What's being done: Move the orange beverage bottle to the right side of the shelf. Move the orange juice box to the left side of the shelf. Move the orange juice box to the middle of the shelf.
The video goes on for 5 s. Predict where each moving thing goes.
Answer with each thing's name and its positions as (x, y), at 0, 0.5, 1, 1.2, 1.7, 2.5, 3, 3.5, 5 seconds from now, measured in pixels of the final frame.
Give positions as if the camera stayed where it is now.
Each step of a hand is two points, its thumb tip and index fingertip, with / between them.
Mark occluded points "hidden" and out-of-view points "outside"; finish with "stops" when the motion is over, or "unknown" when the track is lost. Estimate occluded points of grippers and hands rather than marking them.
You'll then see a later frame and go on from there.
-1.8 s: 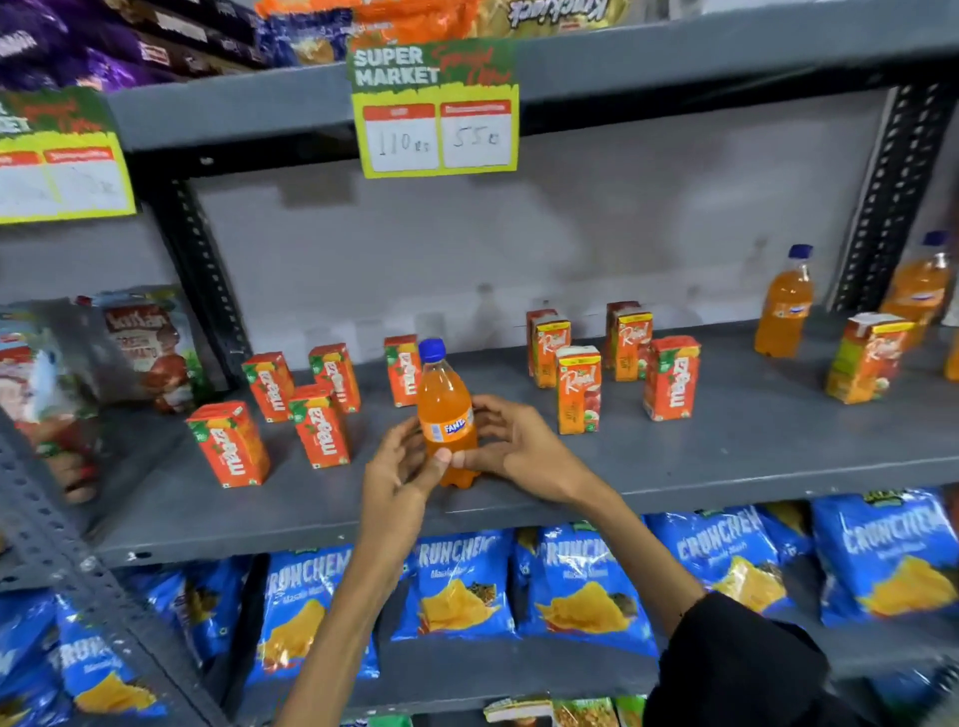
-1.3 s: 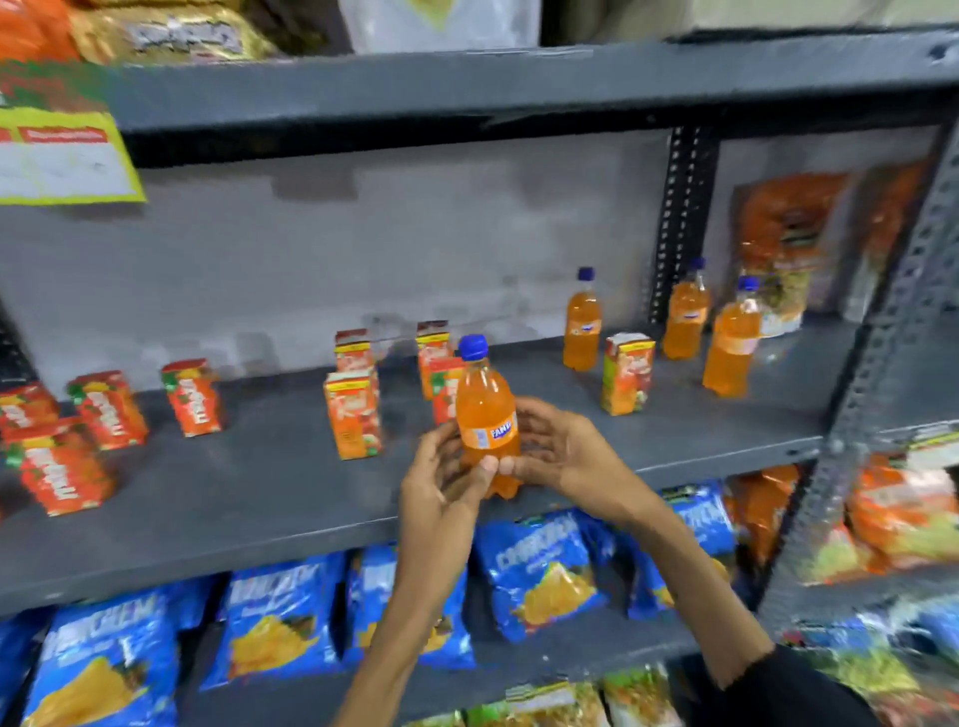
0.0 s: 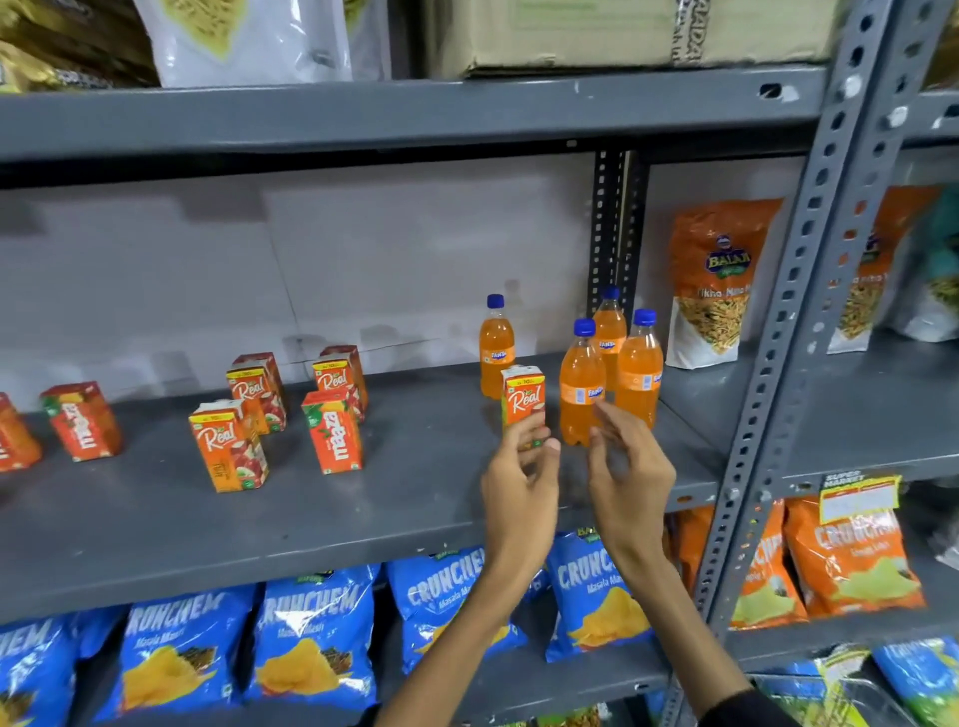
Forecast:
orange Maaza juice box: (334, 430) (334, 430) (334, 431) (326, 445) (89, 516) (33, 471) (25, 474) stops
orange Real juice box: (523, 400) (523, 400) (523, 400) (523, 400) (523, 400) (523, 400) (523, 400) (523, 400) (334, 438)
left hand: (554, 440)/(547, 412) (326, 450)/(308, 428) (328, 447)/(320, 423) (318, 464)/(310, 434) (68, 551)/(50, 505) (17, 497)/(21, 463) (68, 539)/(68, 506) (432, 468)/(432, 444) (316, 468)/(308, 433)
right hand: (597, 433)/(599, 402) (375, 450)/(383, 412) (350, 459)/(353, 422) (337, 470)/(340, 427) (120, 546)/(98, 495) (47, 499)/(68, 456) (124, 512)/(129, 494) (515, 442)/(519, 421) (344, 464)/(353, 434)

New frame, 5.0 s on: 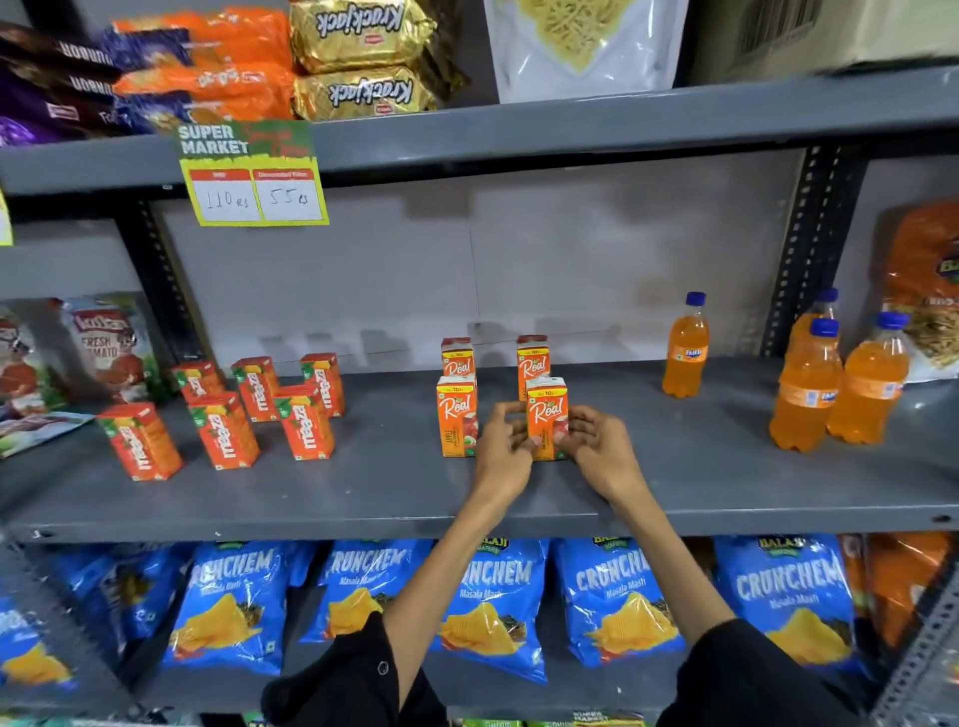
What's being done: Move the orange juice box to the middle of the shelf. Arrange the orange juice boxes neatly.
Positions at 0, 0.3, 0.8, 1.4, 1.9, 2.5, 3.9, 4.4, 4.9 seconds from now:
left hand: (535, 444)/(525, 412) (536, 440)/(526, 409) (513, 470)/(494, 427) (243, 455)/(186, 412) (237, 448)/(188, 427) (226, 450)/(200, 436) (491, 447)/(431, 430) (479, 443)/(435, 434) (481, 441)/(438, 434)
right hand: (558, 443)/(560, 417) (554, 440)/(558, 414) (553, 462)/(577, 416) (287, 461)/(347, 410) (274, 447)/(334, 431) (265, 453)/(311, 432) (515, 446)/(579, 433) (513, 446)/(562, 431) (512, 446)/(563, 431)

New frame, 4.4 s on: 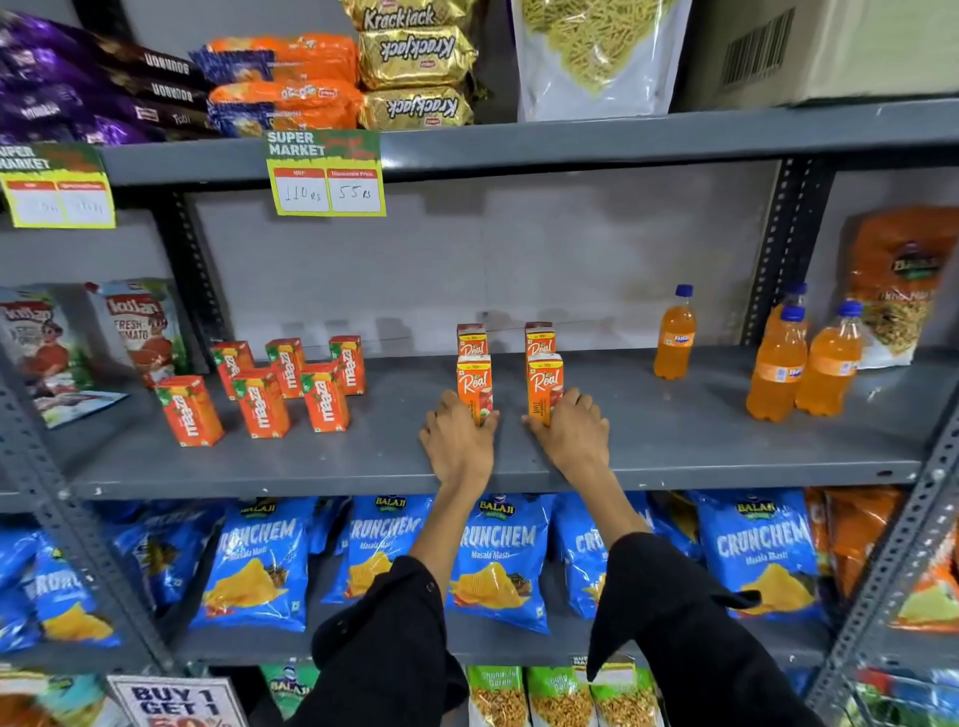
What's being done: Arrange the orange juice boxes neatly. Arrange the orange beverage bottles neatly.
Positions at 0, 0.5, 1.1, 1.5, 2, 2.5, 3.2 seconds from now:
orange Fanta bottle with blue cap: (779, 367) (779, 367) (779, 367) (779, 367) (777, 362) (719, 363) (712, 365)
left hand: (496, 412)/(456, 406) (498, 411)/(458, 405) (563, 426)/(540, 416) (768, 405)/(738, 389) (801, 403)/(760, 383) (751, 403)/(705, 385) (746, 404)/(701, 384)
right hand: (525, 416)/(567, 404) (524, 416)/(569, 404) (631, 414)/(655, 398) (836, 410)/(858, 387) (799, 393)/(833, 383) stops

